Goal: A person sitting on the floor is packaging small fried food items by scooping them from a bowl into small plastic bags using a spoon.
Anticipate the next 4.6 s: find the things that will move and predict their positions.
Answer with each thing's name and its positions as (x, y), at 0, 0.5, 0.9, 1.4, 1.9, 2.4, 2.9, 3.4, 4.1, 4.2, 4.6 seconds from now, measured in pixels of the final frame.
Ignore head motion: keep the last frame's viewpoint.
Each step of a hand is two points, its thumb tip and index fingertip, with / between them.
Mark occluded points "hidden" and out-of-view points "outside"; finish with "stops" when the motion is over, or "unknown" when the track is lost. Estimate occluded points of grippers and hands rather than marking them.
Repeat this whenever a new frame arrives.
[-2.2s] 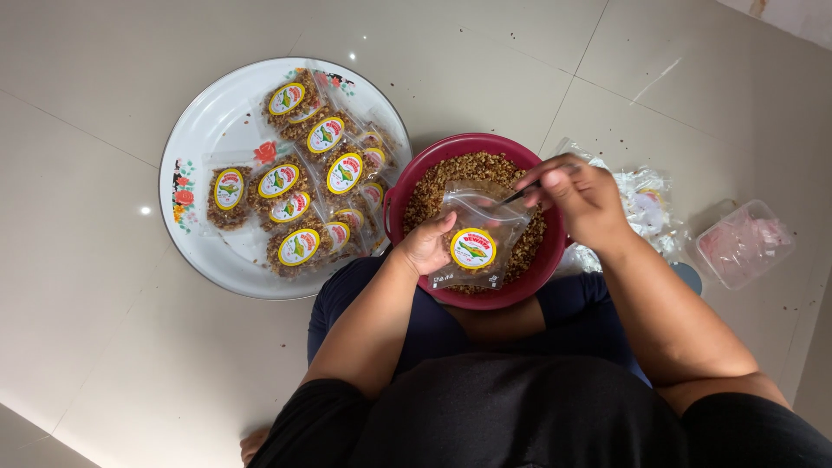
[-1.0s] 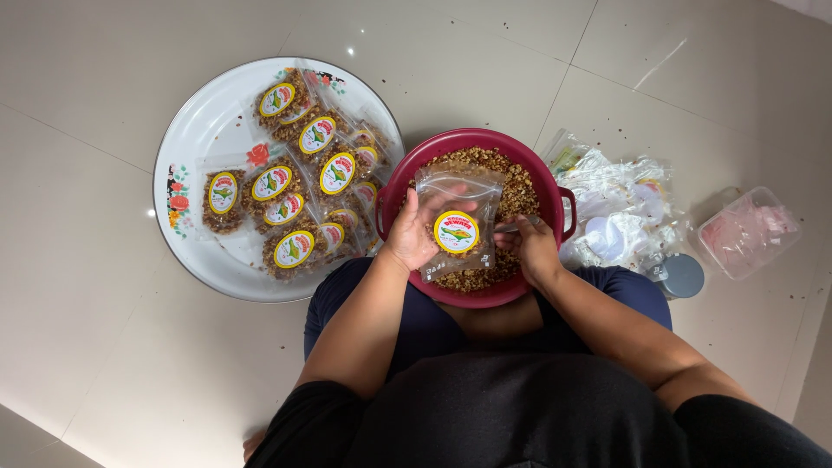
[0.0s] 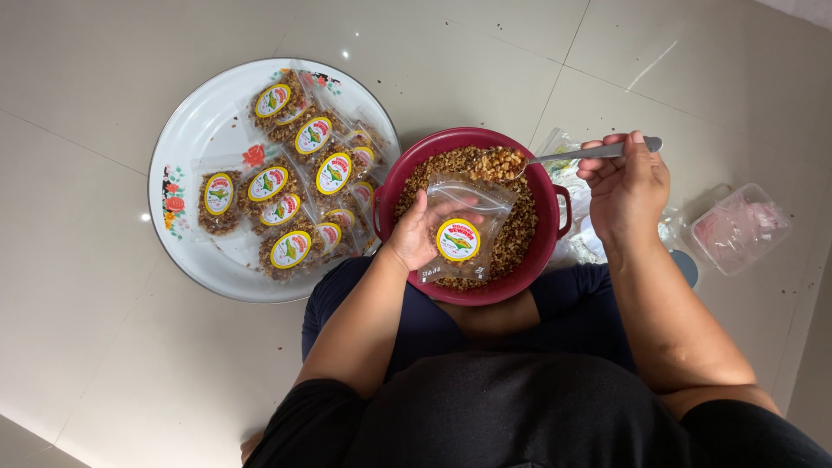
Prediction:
clear zip bag with yellow label: (462, 231) (462, 232) (465, 231) (463, 231) (444, 211) (449, 219) (458, 229) (463, 232) (464, 230) (465, 230) (470, 240)
metal spoon: (572, 155) (565, 155) (560, 158) (535, 175) (542, 181) (504, 218) (532, 188) (575, 149) (560, 159) (550, 163) (505, 200)
left hand: (415, 192)/(472, 203) (416, 191)/(469, 199) (419, 190)/(467, 199) (421, 195)/(467, 200) (388, 184)/(441, 174) (396, 187)/(452, 183) (413, 190)/(464, 200) (421, 194)/(472, 208) (424, 189)/(472, 196) (419, 191)/(467, 198) (457, 223)/(483, 216)
right hand: (640, 135)/(612, 142) (632, 129)/(602, 138) (620, 133)/(591, 140) (580, 155)/(553, 163) (579, 165)/(565, 170) (537, 201)/(523, 207) (579, 173)/(561, 178) (645, 131)/(617, 136) (626, 136)/(598, 142) (614, 143)/(587, 148) (517, 185)/(502, 193)

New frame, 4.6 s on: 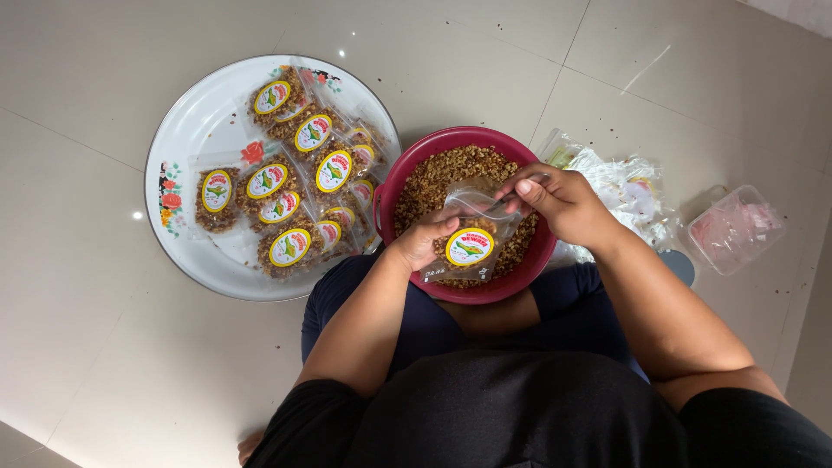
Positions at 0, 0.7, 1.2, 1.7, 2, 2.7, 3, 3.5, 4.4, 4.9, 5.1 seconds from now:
clear zip bag with yellow label: (472, 238) (469, 225) (469, 209) (479, 226) (483, 242) (487, 258) (485, 258) (482, 259) (484, 255) (483, 253) (483, 237)
metal spoon: (508, 198) (578, 153) (535, 232) (529, 249) (529, 249) (529, 249) (529, 249) (529, 249) (529, 249) (529, 249) hidden
left hand: (459, 221)/(484, 214) (452, 206)/(477, 197) (458, 235)/(463, 198) (479, 232)/(479, 208) (479, 229)/(490, 217) (488, 234)/(491, 226) (484, 230)/(484, 224) (481, 227)/(481, 224) (470, 220)/(473, 222) (465, 212)/(464, 220) (453, 202)/(456, 205)
right hand: (520, 182)/(505, 191) (638, 136)/(607, 141) (573, 226)/(565, 220) (514, 232)/(513, 206) (512, 222)/(510, 219) (507, 225)/(507, 228) (487, 228)/(491, 226) (479, 228)/(483, 223) (500, 222)/(505, 220) (512, 216)/(522, 223) (483, 266)/(484, 236)

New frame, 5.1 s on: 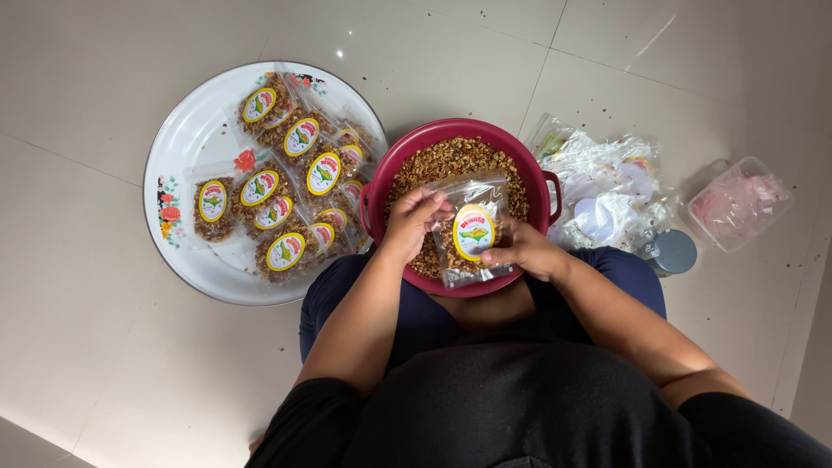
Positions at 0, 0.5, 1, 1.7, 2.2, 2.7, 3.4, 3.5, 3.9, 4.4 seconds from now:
clear zip bag with yellow label: (473, 229) (482, 217) (480, 229) (482, 245) (480, 247) (485, 230) (479, 201) (479, 204) (474, 202) (480, 206)
left hand: (441, 195)/(444, 199) (477, 231)/(474, 236) (487, 240)/(477, 244) (484, 222)/(479, 222) (481, 229)/(479, 217) (486, 240)/(480, 236) (476, 234)/(475, 215) (476, 233)/(475, 216) (476, 223)/(474, 211) (480, 237)/(479, 223)
right hand: (473, 258)/(474, 228) (480, 239)/(483, 228) (478, 230)/(478, 234) (477, 235)/(478, 232) (477, 225)/(480, 231) (506, 196)/(493, 206) (475, 236)/(479, 232) (475, 238)/(478, 234) (478, 246)/(484, 246) (479, 237)/(480, 230)

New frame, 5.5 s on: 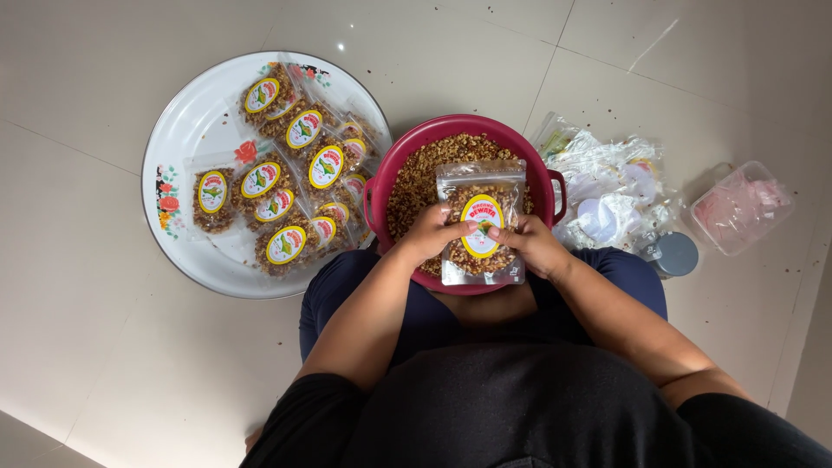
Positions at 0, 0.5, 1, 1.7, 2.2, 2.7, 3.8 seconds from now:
clear zip bag with yellow label: (482, 224) (478, 238) (482, 243) (483, 243) (481, 210) (488, 198) (481, 201)
left hand: (485, 229)/(473, 229) (481, 227)/(481, 225) (485, 223)/(477, 238) (490, 231)/(477, 242) (484, 230)/(479, 231) (481, 236)/(482, 209) (476, 240)/(470, 200)
right hand: (484, 228)/(484, 227) (481, 219)/(479, 220) (481, 215)/(478, 214) (509, 194)/(488, 211) (489, 208)/(483, 214) (487, 212)/(483, 214) (473, 221)/(477, 219)

